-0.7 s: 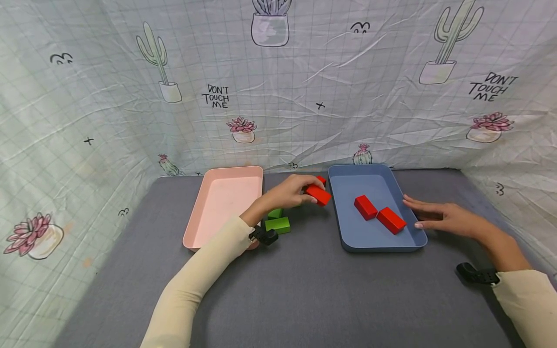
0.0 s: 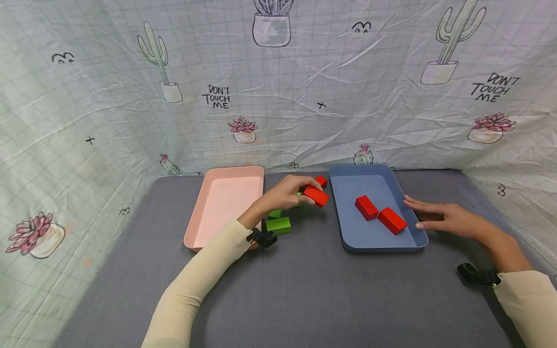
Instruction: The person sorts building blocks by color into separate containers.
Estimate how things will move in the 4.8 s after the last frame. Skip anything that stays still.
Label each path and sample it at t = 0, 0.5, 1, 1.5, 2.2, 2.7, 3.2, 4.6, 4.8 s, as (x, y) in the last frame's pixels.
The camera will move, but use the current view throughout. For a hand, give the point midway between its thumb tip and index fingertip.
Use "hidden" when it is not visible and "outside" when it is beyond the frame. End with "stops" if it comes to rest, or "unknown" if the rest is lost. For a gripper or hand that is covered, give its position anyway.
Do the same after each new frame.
red block: (316, 195) (320, 202) (322, 202) (324, 204) (329, 202) (335, 201) (340, 199) (356, 200) (357, 200)
left hand: (316, 198) (320, 205) (321, 203) (322, 206) (323, 199) (327, 199) (332, 198) (349, 199) (351, 199)

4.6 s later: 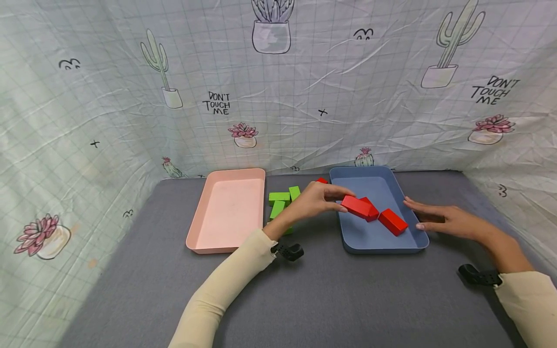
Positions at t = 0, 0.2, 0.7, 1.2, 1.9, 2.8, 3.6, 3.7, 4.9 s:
red block: (356, 206) (358, 206) (362, 207) (369, 207) (371, 215) (370, 219) (364, 213) (358, 207) (356, 199)
left hand: (349, 204) (351, 205) (355, 206) (362, 205) (364, 213) (365, 216) (360, 208) (354, 203) (353, 194)

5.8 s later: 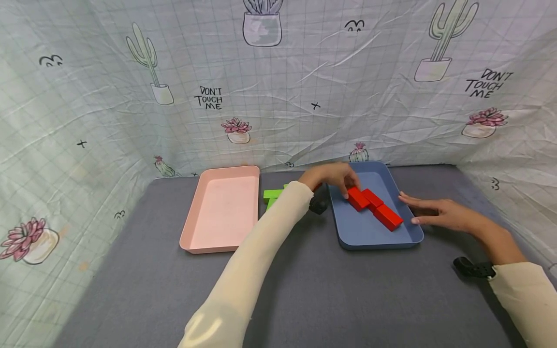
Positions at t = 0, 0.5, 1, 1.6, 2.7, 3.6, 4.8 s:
left hand: (353, 195) (349, 193) (323, 183) (308, 183) (312, 186) (316, 178) (315, 179)

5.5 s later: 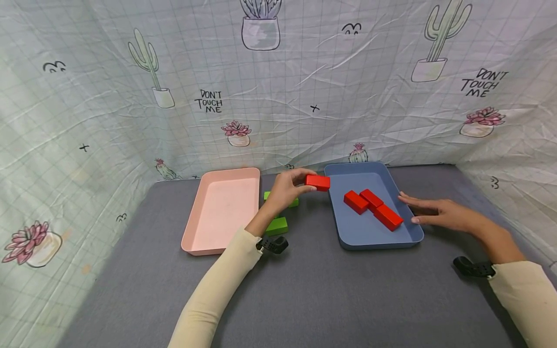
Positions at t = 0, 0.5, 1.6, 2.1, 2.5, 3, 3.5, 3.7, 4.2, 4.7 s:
red block: (318, 183) (320, 186) (326, 190) (330, 191) (332, 193) (335, 195) (341, 199) (345, 199) (353, 201) (358, 202)
left hand: (314, 182) (316, 185) (322, 189) (326, 190) (327, 191) (332, 193) (338, 198) (341, 198) (348, 201) (354, 201)

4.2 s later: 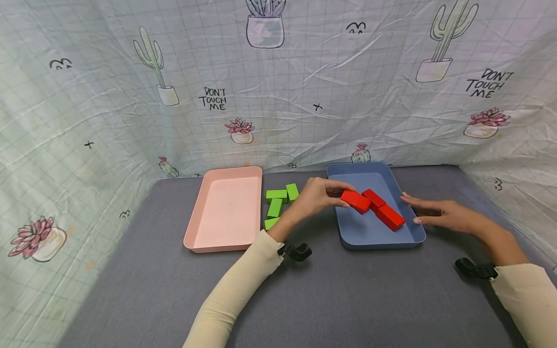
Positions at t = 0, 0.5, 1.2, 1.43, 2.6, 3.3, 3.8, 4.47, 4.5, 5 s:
red block: (355, 200) (361, 201) (366, 204) (369, 204) (376, 205) (383, 212) (384, 213) (383, 216) (383, 217) (383, 221)
left hand: (351, 200) (357, 200) (362, 203) (365, 203) (374, 204) (376, 210) (379, 211) (379, 214) stops

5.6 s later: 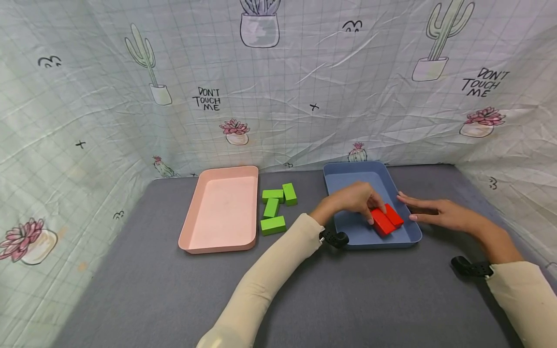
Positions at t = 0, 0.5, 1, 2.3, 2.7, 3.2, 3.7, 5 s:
left hand: (377, 219) (379, 218) (380, 218) (331, 209) (269, 205) (200, 209) (172, 215) (187, 218)

